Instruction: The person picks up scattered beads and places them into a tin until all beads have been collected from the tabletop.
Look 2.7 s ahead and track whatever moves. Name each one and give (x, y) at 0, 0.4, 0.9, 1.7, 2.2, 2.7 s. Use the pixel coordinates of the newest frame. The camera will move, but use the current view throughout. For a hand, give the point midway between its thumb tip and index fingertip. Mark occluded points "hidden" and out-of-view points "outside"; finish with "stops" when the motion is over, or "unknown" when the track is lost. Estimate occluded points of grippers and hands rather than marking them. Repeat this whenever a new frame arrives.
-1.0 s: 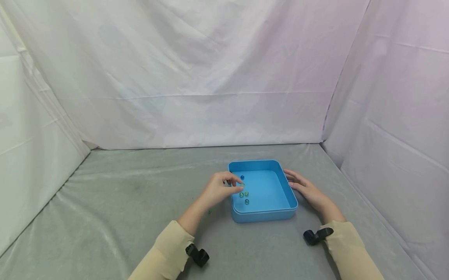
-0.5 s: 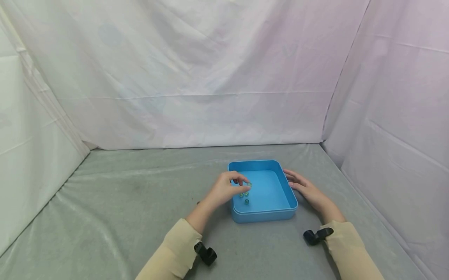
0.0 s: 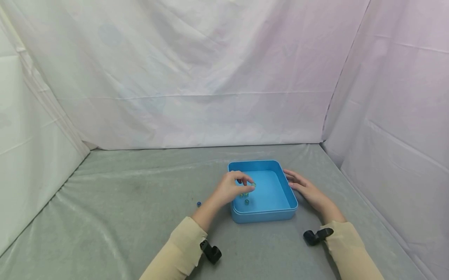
yellow-green glass bead: (254, 185) (256, 187) (256, 189) (254, 199) stops
left hand: (255, 187) (257, 189) (257, 191) (256, 189) (251, 191) (243, 194)

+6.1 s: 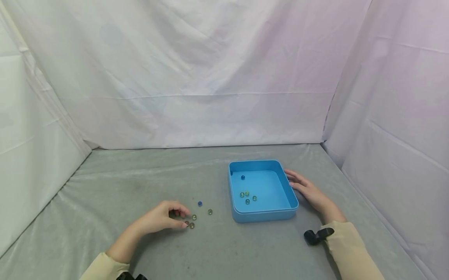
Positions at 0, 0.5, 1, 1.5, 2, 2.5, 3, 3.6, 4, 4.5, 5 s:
brownish glass bead: (187, 223) (187, 223) (187, 223) (188, 222) (190, 218) (196, 211) (203, 205) (213, 197) (221, 194) (231, 192) (239, 190)
left hand: (188, 223) (188, 225) (189, 227) (188, 226) (190, 222) (196, 214) (203, 207) (213, 200) (222, 196) (232, 195) (240, 192)

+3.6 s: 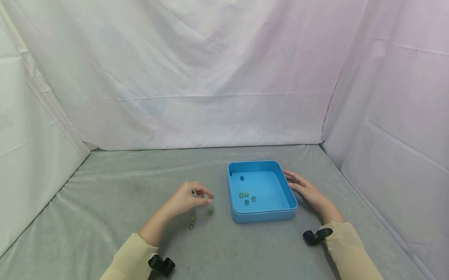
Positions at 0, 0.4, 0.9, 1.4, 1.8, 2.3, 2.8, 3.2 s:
brownish glass bead: (212, 198) (220, 194) (231, 193) (238, 191) (242, 193) (243, 194) (242, 203) (240, 202)
left hand: (212, 200) (221, 197) (231, 195) (240, 193) (243, 195) stops

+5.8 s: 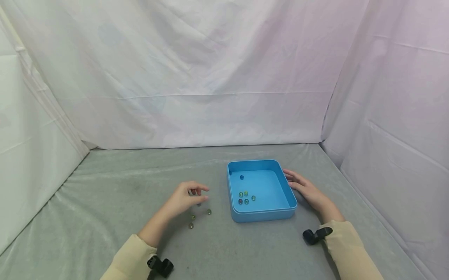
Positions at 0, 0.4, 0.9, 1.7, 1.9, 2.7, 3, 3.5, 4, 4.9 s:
blue glass bead: (199, 205) (199, 205) (199, 204) (199, 202) (199, 202) (199, 203) (199, 203) (199, 201) (201, 197) (213, 189)
left hand: (208, 196) (204, 199) (201, 201) (199, 205) (200, 205) (199, 206) (199, 206) (200, 205) (202, 201) (214, 191)

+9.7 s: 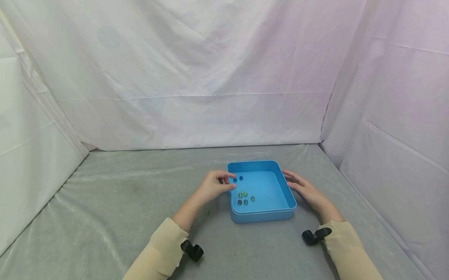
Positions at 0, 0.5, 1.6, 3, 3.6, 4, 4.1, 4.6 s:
left hand: (237, 183) (232, 187) (217, 203) (208, 215) stops

